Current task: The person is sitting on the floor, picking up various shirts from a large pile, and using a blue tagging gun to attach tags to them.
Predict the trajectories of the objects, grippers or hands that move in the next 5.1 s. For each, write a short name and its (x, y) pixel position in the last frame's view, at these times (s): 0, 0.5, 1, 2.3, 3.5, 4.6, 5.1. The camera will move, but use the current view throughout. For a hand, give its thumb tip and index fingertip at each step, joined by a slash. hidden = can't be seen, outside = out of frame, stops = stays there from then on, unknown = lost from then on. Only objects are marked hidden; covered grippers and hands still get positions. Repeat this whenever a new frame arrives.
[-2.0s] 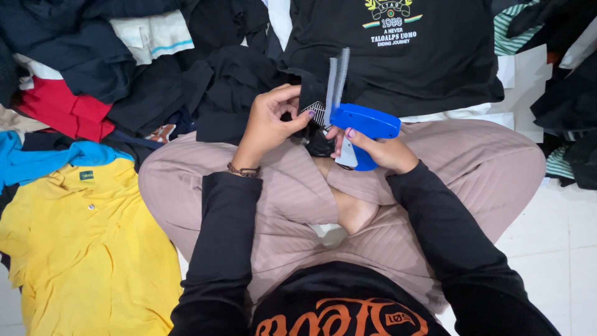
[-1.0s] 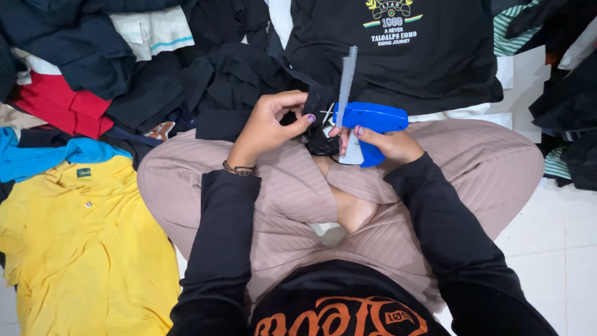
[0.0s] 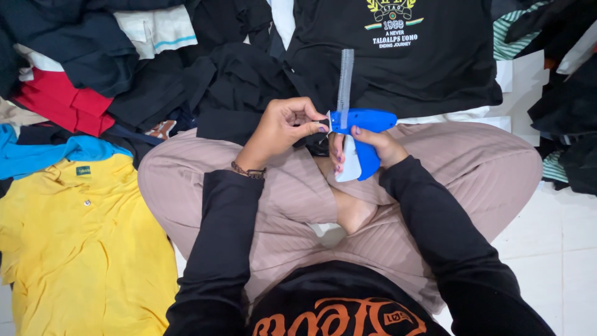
blue tagging gun: (361, 130) (360, 126) (354, 128) (353, 123) (333, 175) (344, 186) (344, 186)
plain black shirt: (250, 90) (251, 88) (252, 90) (250, 88) (277, 88) (311, 94) (338, 89)
black-and-white striped tag: (329, 125) (323, 128) (322, 124) (319, 118) (297, 85) hidden (289, 115)
left hand: (326, 127)/(323, 119) (322, 119)/(317, 107) (324, 120)/(322, 109) (315, 112)/(315, 94) (271, 80)/(268, 55) (267, 72)/(275, 42) (274, 81)/(268, 100)
right hand: (342, 130)/(335, 143) (344, 124)/(334, 116) (332, 127)/(328, 125) (341, 112)/(333, 138) (343, 197)/(342, 159) (352, 104)/(365, 104) (413, 91)/(415, 78)

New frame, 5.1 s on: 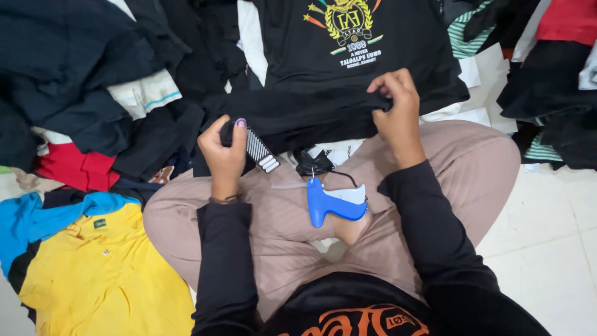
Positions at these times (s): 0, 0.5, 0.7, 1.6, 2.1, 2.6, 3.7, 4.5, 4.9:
plain black shirt: (300, 117) (305, 129) (319, 109) (393, 81) (381, 106) (368, 111) (344, 32) (353, 43) (346, 39)
black-and-white striped tag: (258, 148) (235, 98) (243, 125) (280, 105) (300, 94) (300, 103) hidden outside outside
left hand: (240, 121)/(237, 138) (213, 126)/(214, 122) (207, 113)/(209, 99) (252, 103)/(262, 89) (249, 75)/(257, 93) (246, 82)/(260, 75) (302, 80)/(285, 81) (290, 95)/(287, 96) (296, 112)/(289, 117)
right hand: (373, 105)/(370, 94) (391, 124)/(381, 106) (435, 89)/(430, 73) outside (546, 35)/(554, 22) (534, 72)/(521, 68) (383, 64)/(394, 68) (450, 73)/(459, 82) (437, 64)/(446, 51)

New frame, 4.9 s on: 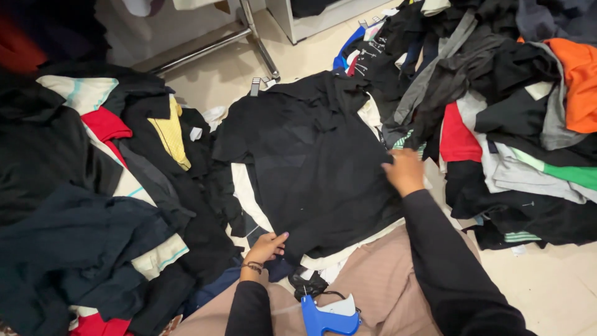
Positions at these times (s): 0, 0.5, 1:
left hand: (285, 234)/(282, 239) (293, 230)/(288, 234) (326, 217)/(306, 194)
right hand: (385, 168)/(388, 156) (347, 192)/(350, 173) (326, 213)/(322, 185)

